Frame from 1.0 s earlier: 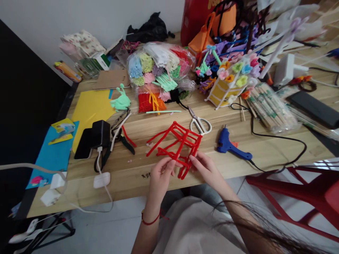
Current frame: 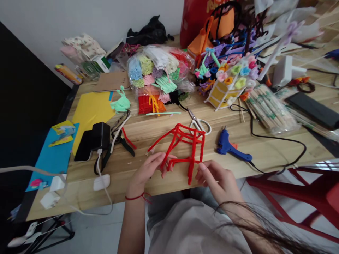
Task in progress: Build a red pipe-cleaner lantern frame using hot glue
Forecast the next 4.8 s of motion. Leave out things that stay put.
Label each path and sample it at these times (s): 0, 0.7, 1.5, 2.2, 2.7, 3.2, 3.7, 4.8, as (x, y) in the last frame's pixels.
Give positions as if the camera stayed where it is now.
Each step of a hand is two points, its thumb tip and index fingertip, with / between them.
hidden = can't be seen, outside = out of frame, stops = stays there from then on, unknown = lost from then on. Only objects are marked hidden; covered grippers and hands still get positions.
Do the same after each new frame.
red pipe-cleaner lantern frame: (183, 148) (182, 140) (185, 141) (183, 141) (186, 145) (182, 145) (179, 145) (171, 147)
left hand: (166, 155)/(175, 161) (175, 156)/(170, 160) (183, 158)/(184, 159) (162, 133)/(161, 127) (165, 130)/(167, 133) (161, 131)/(164, 134) (157, 133)/(158, 134) (160, 160)/(168, 157)
right hand: (198, 166)/(197, 172) (190, 165)/(185, 165) (196, 164)/(201, 176) (191, 167)/(194, 175) (179, 179)/(184, 186) (203, 151)/(200, 141) (193, 157)/(190, 145) (194, 149)/(187, 144)

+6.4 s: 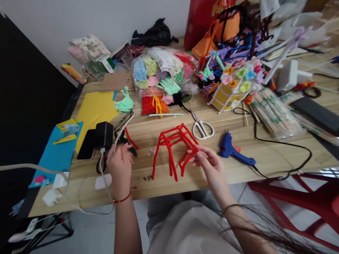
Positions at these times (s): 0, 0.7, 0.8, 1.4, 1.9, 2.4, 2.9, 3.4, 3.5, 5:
red pipe-cleaner lantern frame: (175, 147) (180, 149) (179, 149) (180, 152) (179, 151) (180, 153) (178, 149) (171, 147) (171, 147) (174, 147)
left hand: (129, 147)/(133, 144) (169, 158)/(174, 153) (171, 162)/(172, 157) (175, 158)/(170, 155) (166, 162)/(165, 161) (183, 169)/(184, 172) (178, 167)/(177, 166) (167, 164)/(167, 165) (168, 165)/(168, 166) (171, 163)/(170, 165)
right hand: (198, 153)/(196, 147) (190, 155)/(195, 146) (190, 155)/(194, 146) (185, 160)/(190, 147) (184, 164)/(193, 147) (186, 168)/(195, 149) (186, 168)/(192, 152) (188, 164)/(185, 157) (188, 163)/(185, 155) unknown

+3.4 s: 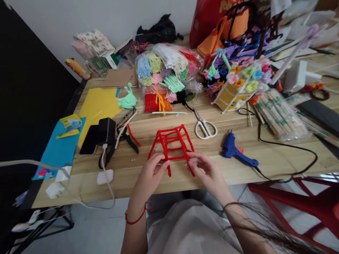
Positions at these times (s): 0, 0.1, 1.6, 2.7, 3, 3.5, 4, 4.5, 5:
red pipe-cleaner lantern frame: (173, 145) (173, 145) (176, 145) (174, 144) (175, 145) (180, 145) (178, 138) stops
blue hot glue gun: (234, 150) (234, 150) (234, 150) (234, 150) (234, 150) (247, 146) (225, 164) stops
left hand: (169, 162)/(169, 163) (170, 163)/(170, 164) (173, 161)/(171, 163) (172, 160)/(172, 160) (172, 160)/(174, 157) (176, 163)/(178, 155) (181, 162)/(181, 149) stops

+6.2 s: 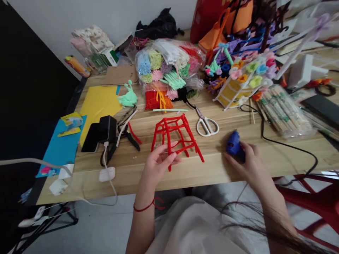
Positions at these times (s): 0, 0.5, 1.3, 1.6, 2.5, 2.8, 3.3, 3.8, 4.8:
red pipe-cleaner lantern frame: (176, 137) (183, 144) (183, 147) (182, 147) (186, 144) stops
left hand: (178, 154)/(177, 143) (180, 161)/(181, 150) (171, 159)/(180, 153) (175, 160)/(181, 150) (181, 161)/(178, 157) (180, 160)/(177, 157) (181, 160)/(175, 157) (177, 157)/(173, 157) (180, 157)/(173, 159)
right hand: (226, 155)/(238, 140) (207, 153)/(203, 147) (198, 160)/(196, 158) (198, 160)/(196, 158) (182, 178)/(177, 168) (184, 179)/(177, 169) (181, 178)/(176, 168) (203, 148)/(200, 144) (204, 142)/(200, 125)

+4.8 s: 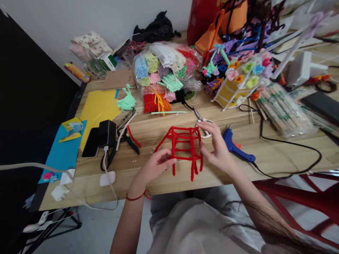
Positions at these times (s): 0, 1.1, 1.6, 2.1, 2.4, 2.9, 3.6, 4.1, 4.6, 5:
left hand: (178, 161)/(171, 163) (174, 159)/(176, 163) (177, 161)/(171, 169) (174, 158)/(178, 157) (178, 160)/(177, 160) (138, 152)/(144, 153) (138, 157)/(144, 167) (140, 159)/(146, 167) (142, 160)/(145, 165) (149, 163)/(147, 165)
right hand: (203, 144)/(198, 128) (193, 161)/(195, 167) (194, 161)/(197, 167) (195, 161)/(199, 168) (195, 161)/(199, 168) (195, 159)/(199, 166) (200, 157)/(199, 161) (206, 152)/(204, 157) stops

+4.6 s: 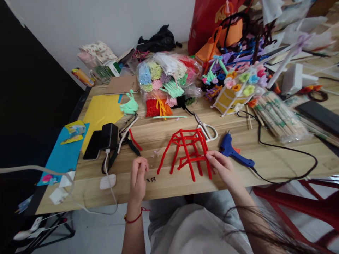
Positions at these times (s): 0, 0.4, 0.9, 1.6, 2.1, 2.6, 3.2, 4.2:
left hand: (144, 163)/(147, 167) (151, 165)/(149, 167) (152, 164)/(144, 163) (148, 163)/(143, 164) (170, 174)/(153, 164) (168, 178)/(148, 159) (166, 180)/(152, 160) (160, 176)/(160, 173)
right hand: (206, 155)/(205, 159) (206, 155)/(205, 160) (202, 157)/(200, 162) (207, 157)/(203, 155) (174, 185)/(165, 177) (171, 184)/(164, 183) (171, 186)/(165, 187) (167, 178)/(163, 178)

